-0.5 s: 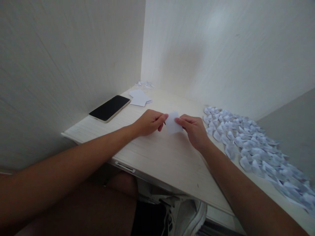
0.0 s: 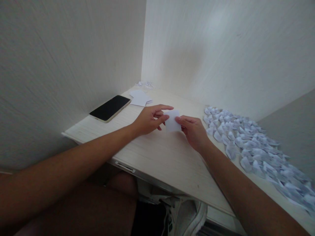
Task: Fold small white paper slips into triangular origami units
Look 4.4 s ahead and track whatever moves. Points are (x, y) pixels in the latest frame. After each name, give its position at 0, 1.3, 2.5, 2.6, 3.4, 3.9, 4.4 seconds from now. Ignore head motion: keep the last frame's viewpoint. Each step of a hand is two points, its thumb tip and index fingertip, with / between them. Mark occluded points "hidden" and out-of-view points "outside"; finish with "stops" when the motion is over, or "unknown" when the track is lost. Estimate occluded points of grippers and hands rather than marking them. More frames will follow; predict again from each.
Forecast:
small white paper slip: (172, 121) (172, 114) (174, 116) (174, 117) (174, 117) (173, 119) (172, 120)
left hand: (170, 118)/(173, 109) (170, 117)/(170, 115) (173, 115)/(171, 109) (173, 115)/(171, 110) (173, 117)/(171, 113) stops
right hand: (175, 117)/(174, 123) (175, 120)/(176, 111) (172, 118)/(175, 121) (173, 118)/(178, 119) (174, 117)/(175, 112) (173, 117)/(174, 113) (174, 116)/(173, 119)

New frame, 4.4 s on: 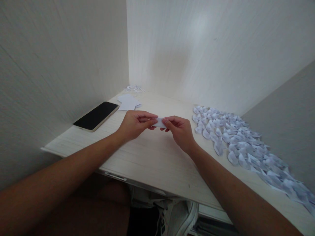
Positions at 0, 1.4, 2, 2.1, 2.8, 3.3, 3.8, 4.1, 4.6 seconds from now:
small white paper slip: (160, 123) (160, 125) (162, 128) (162, 128) (161, 129) (161, 129) (162, 126) stops
left hand: (159, 121)/(158, 118) (159, 124)/(155, 121) (162, 129)/(156, 126) (161, 129)/(156, 126) (159, 127)/(155, 127) (162, 127)/(154, 122) (161, 125)/(156, 122) (161, 125)/(157, 123) (162, 124)/(154, 124)
right hand: (161, 119)/(160, 122) (162, 124)/(167, 131) (161, 124)/(168, 132) (161, 125)/(168, 133) (162, 127)/(166, 134) (160, 125)/(168, 134) (162, 121)/(163, 129) stops

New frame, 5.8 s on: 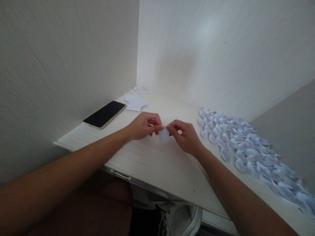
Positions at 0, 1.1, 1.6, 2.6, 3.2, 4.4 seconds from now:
small white paper slip: (164, 134) (166, 130) (168, 129) (166, 128) (166, 128) (169, 136)
left hand: (165, 130)/(159, 129) (164, 132)/(158, 134) (164, 135)/(158, 135) (165, 127)/(168, 119) (165, 127)/(169, 123) (169, 131)/(165, 130)
right hand: (167, 126)/(166, 132) (171, 122)/(171, 129) (172, 122)/(172, 128) (172, 118)/(169, 126) (170, 119)/(170, 123) (165, 128)/(167, 128)

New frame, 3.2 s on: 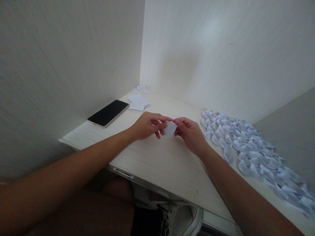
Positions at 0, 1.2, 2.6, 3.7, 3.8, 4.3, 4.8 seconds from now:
small white paper slip: (170, 128) (172, 137) (161, 137) (165, 140) stops
left hand: (169, 127)/(172, 123) (172, 131)/(168, 130) (161, 131)/(162, 130) (160, 134)/(162, 139) stops
right hand: (174, 120)/(173, 124) (169, 128)/(171, 128) (164, 136)/(162, 133) stops

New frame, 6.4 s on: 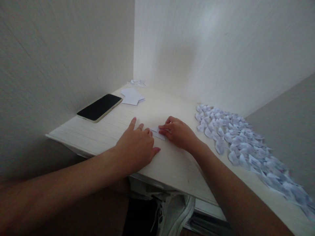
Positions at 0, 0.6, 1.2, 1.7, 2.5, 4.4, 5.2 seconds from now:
left hand: (159, 146)/(151, 138) (157, 134)/(153, 136) (159, 140)/(160, 133) (157, 134)/(159, 131) (153, 131)/(155, 133) unknown
right hand: (159, 130)/(157, 129) (159, 131)/(161, 121) (160, 127)/(160, 120) (163, 127)/(162, 124) (162, 132)/(156, 133) (165, 136)/(167, 138) (156, 135)/(150, 124)

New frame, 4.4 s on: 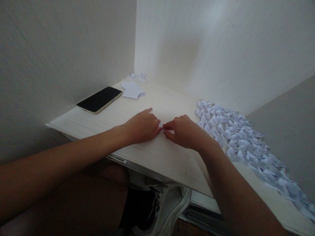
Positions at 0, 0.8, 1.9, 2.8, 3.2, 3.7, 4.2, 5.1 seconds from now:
small white paper slip: (162, 129) (157, 128) (164, 109) (161, 108) (162, 107) (160, 105) (162, 105) (162, 108)
right hand: (166, 130)/(167, 133) (156, 128)/(150, 118) (161, 114)/(164, 104) (164, 111)/(164, 106) (163, 112)/(164, 104) (165, 111)/(161, 100) (164, 110)/(165, 99) (162, 113)/(162, 109)

